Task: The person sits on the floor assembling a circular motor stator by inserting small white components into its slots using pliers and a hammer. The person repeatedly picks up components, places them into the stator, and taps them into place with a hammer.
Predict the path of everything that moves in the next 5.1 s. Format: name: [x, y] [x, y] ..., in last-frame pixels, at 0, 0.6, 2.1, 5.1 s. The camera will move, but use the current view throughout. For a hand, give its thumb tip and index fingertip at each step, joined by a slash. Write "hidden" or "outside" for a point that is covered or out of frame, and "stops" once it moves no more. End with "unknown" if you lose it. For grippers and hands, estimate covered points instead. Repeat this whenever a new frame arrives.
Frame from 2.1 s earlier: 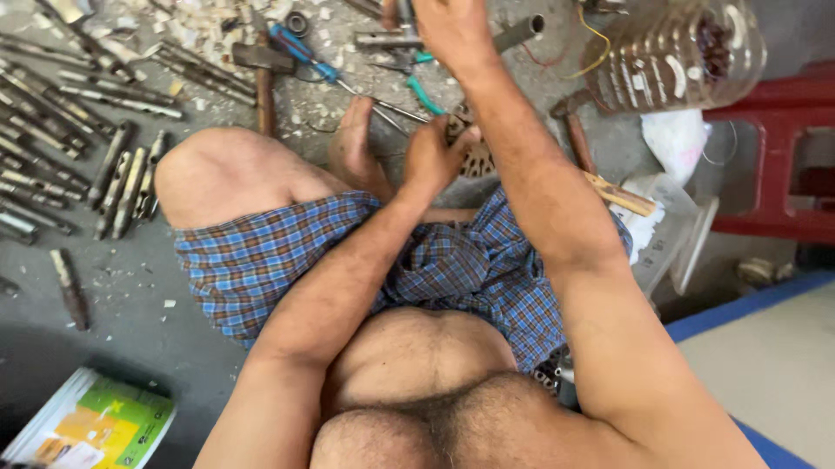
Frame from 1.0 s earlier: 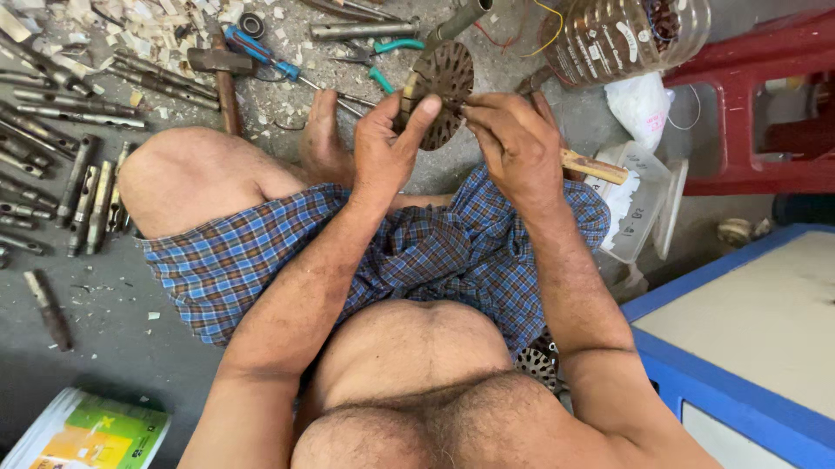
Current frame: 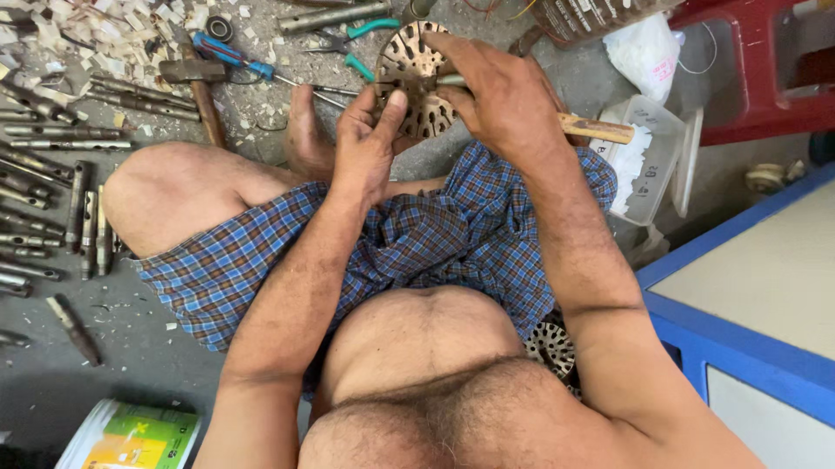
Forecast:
round slotted metal stator: [419, 81] [421, 83] outside outside
steel motor shaft: [451, 81] [471, 60] outside hidden
left hand: [399, 97]/[407, 83] [395, 95]/[408, 85] outside outside
right hand: [440, 95]/[434, 36] [449, 96]/outside [449, 8]/outside unknown

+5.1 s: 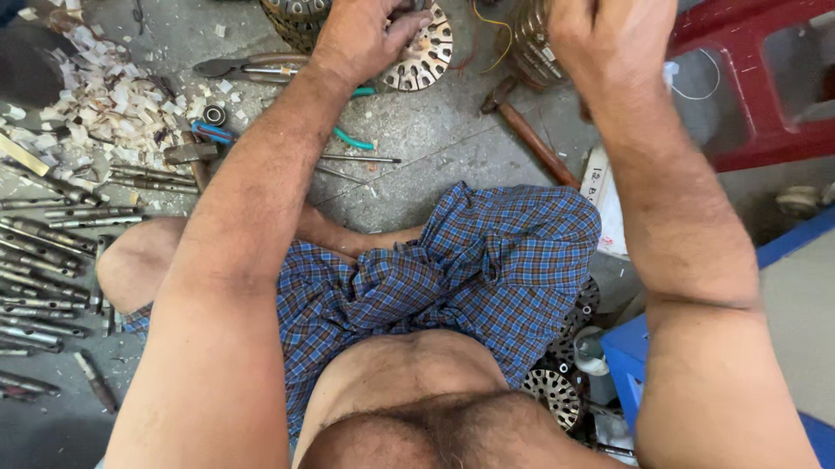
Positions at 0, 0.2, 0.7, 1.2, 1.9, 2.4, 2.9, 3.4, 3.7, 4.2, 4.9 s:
round slotted metal stator: [415, 47] [420, 42] [426, 32] outside [444, 22] [473, 54] [459, 99] [456, 83] [455, 98] [469, 107] [465, 148]
steel motor shaft: hidden hidden outside outside [356, 25] [332, 65] [340, 92] [347, 116] [339, 121] [324, 130] [329, 185]
blue-headed hammer with pale wooden handle: hidden hidden [501, 121] [498, 174] [485, 176] stops
left hand: [423, 22]/[418, 3] [428, 24]/[417, 8] [434, 94]/outside [427, 58]/outside [363, 34]/[421, 55] [412, 100]/[420, 72] [447, 127]/[436, 119] [445, 128]/[437, 112] [442, 129]/[441, 111] [454, 133]/[454, 117] [457, 167]/[464, 147]

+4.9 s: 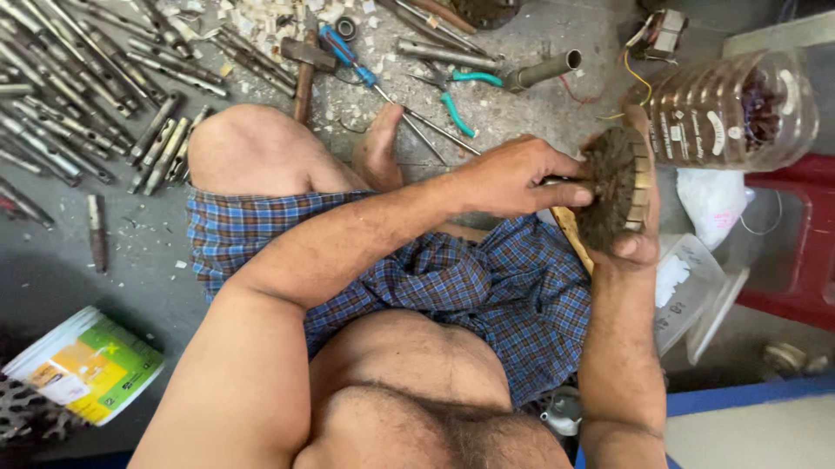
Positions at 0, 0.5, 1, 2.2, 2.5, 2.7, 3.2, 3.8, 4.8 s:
round slotted metal stator: [613, 189] [661, 57] [655, 41] [582, 52] [585, 53] [579, 60] [604, 55] [575, 77] outside
steel motor shaft: [558, 180] [595, 66] [592, 49] hidden hidden hidden hidden hidden hidden
blue-headed hammer with pale wooden handle: [571, 232] [571, 232] [571, 232] [640, 180] [660, 94] [709, 112] [565, 186] hidden hidden
left hand: [589, 201]/[593, 185] [514, 75]/[523, 43] [515, 77]/[531, 52] [549, 55]/[547, 48] [550, 59]/[548, 50] [546, 64]/[543, 57] [576, 67]/[563, 52] [552, 77]/[568, 42] outside
right hand: [620, 240]/[631, 112] [595, 113]/[707, 5] [598, 89]/outside [619, 194]/[635, 159] [656, 88]/[659, 68] [691, 116]/[701, 88] [560, 199]/[579, 170] [463, 58]/[482, 14] [227, 83]/[201, 68]

